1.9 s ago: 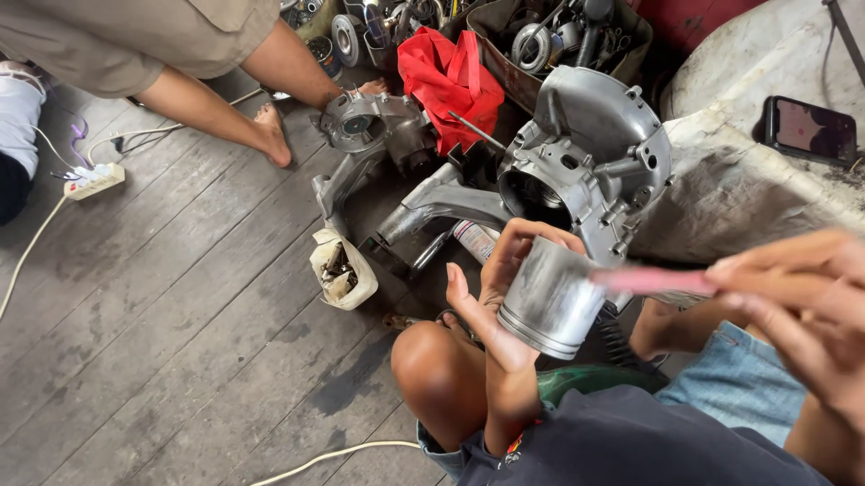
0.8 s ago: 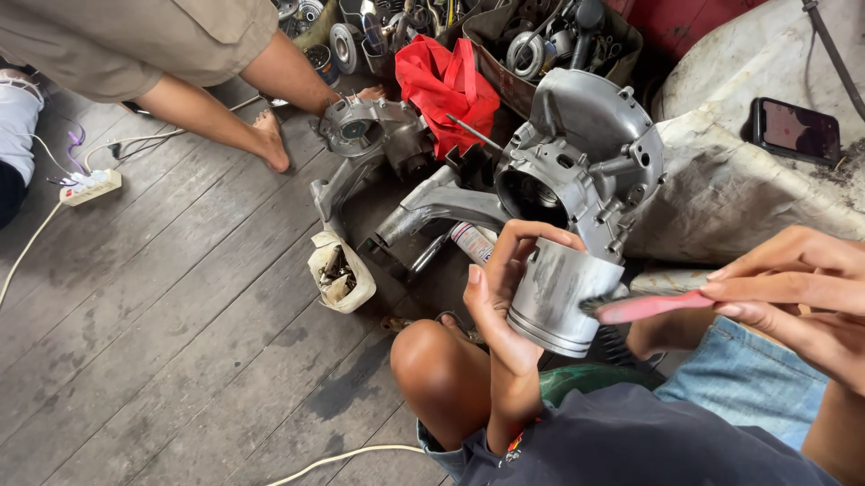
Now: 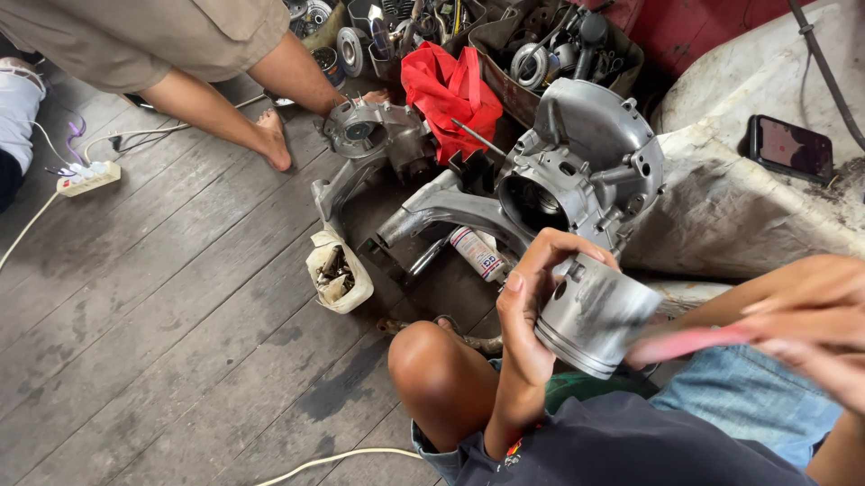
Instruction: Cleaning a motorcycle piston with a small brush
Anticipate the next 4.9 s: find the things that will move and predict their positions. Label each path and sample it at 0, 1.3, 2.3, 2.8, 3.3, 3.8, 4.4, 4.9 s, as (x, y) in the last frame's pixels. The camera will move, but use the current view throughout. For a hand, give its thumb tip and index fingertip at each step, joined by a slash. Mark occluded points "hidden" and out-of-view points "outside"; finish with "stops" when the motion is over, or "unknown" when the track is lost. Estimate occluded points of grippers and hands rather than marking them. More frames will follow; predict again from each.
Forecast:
silver motorcycle piston: (596, 315) (571, 291) (597, 249) (633, 267) (619, 261) (634, 267) (647, 251) (647, 245)
small pink brush: (696, 342) (661, 308) (680, 223) (686, 311) (690, 261) (712, 250) (733, 240) (705, 296)
left hand: (517, 273)/(596, 265) (512, 258)/(564, 255) (637, 311)/(566, 204) (669, 335)/(603, 210) (660, 317)/(601, 200) (663, 317)/(629, 212) (673, 317)/(637, 193) (667, 303)/(639, 180)
right hand: (688, 352)/(722, 320) (726, 309)/(711, 294) (728, 250)/(724, 230) (763, 308)/(746, 286) (754, 287)/(748, 266) (780, 269)/(766, 249) (775, 262)/(775, 241) (777, 285)/(751, 267)

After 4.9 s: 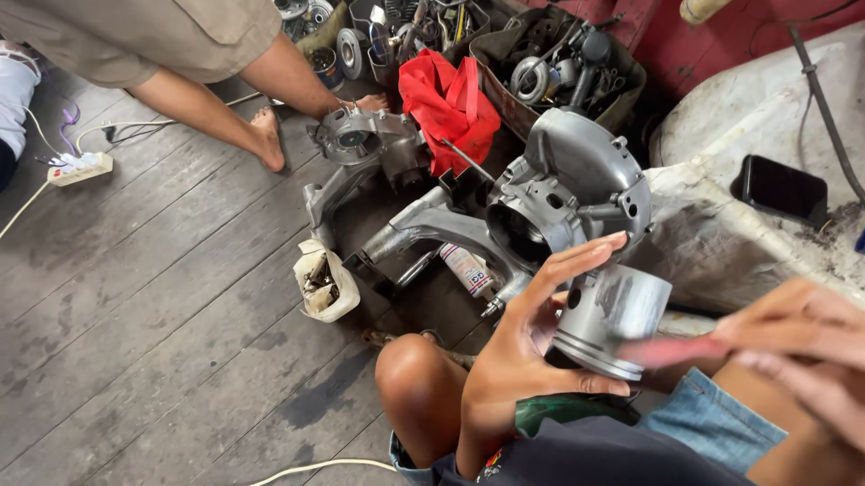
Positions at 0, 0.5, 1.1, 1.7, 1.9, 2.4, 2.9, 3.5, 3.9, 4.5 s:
silver motorcycle piston: (610, 321) (626, 361) (624, 355) (619, 336) (619, 333) (607, 319) (612, 344) (645, 348) (632, 334) (655, 339)
small pink brush: (680, 350) (691, 387) (682, 392) (707, 307) (685, 360) (665, 372) (683, 369) (742, 341) (694, 354) (689, 355)
left hand: (624, 388)/(608, 249) (631, 431)/(638, 293) (636, 432)/(632, 285) (641, 410)/(625, 265) (639, 406)/(620, 255) (619, 402)/(592, 260) (614, 431)/(594, 278) (644, 433)/(639, 281) (637, 403)/(615, 265) (642, 408)/(636, 263)
right hand: (752, 347)/(728, 325) (787, 374)/(760, 352) (760, 373)/(718, 347) (774, 344)/(755, 318) (767, 354)/(746, 338) (757, 359)/(742, 346) (751, 357)/(755, 355) (790, 359)/(716, 347) (788, 357)/(749, 339) (752, 346)/(746, 322)

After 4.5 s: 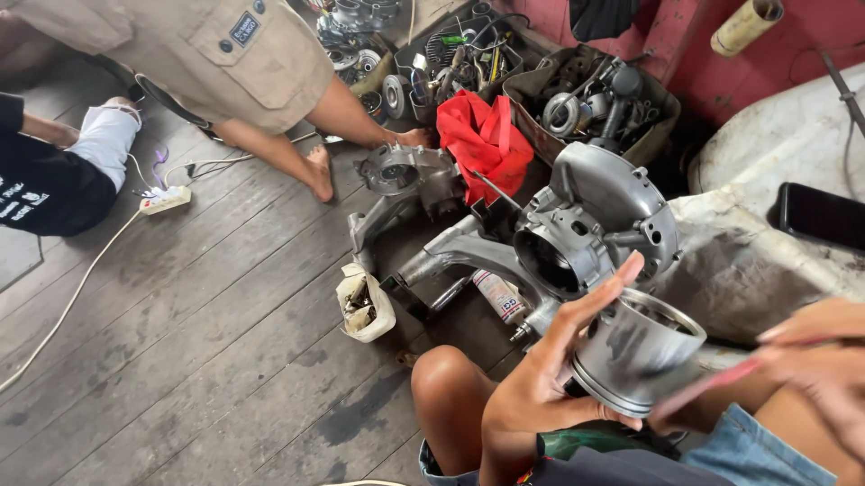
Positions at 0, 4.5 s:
silver motorcycle piston: (635, 352) (594, 310)
small pink brush: (710, 385) (690, 373)
left hand: (625, 415)/(618, 285) (609, 359)/(567, 263)
right hand: (776, 378)/(766, 353) (772, 360)/(765, 416)

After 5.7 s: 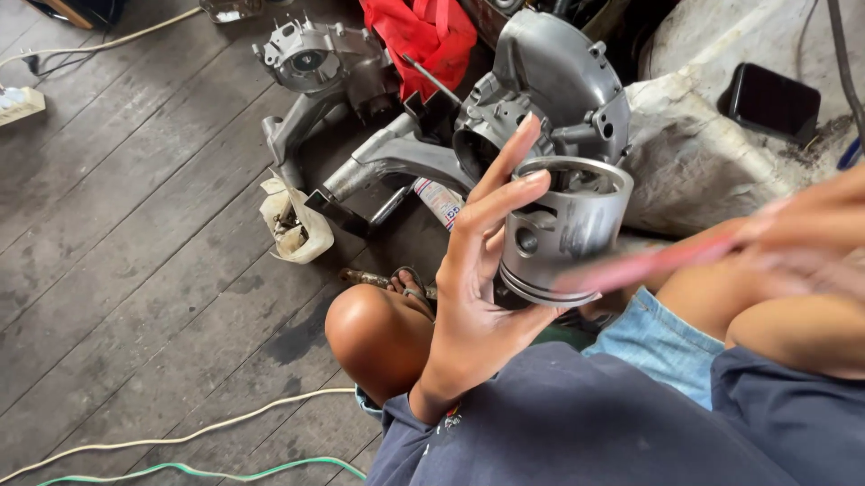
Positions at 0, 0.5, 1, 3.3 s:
silver motorcycle piston: (564, 231) (558, 229) (570, 249) (592, 266)
small pink brush: (662, 261) (645, 267) (634, 271) (624, 325)
left hand: (598, 289)/(544, 186) (598, 300)/(527, 186) (620, 323)/(532, 179) (643, 374)/(580, 219)

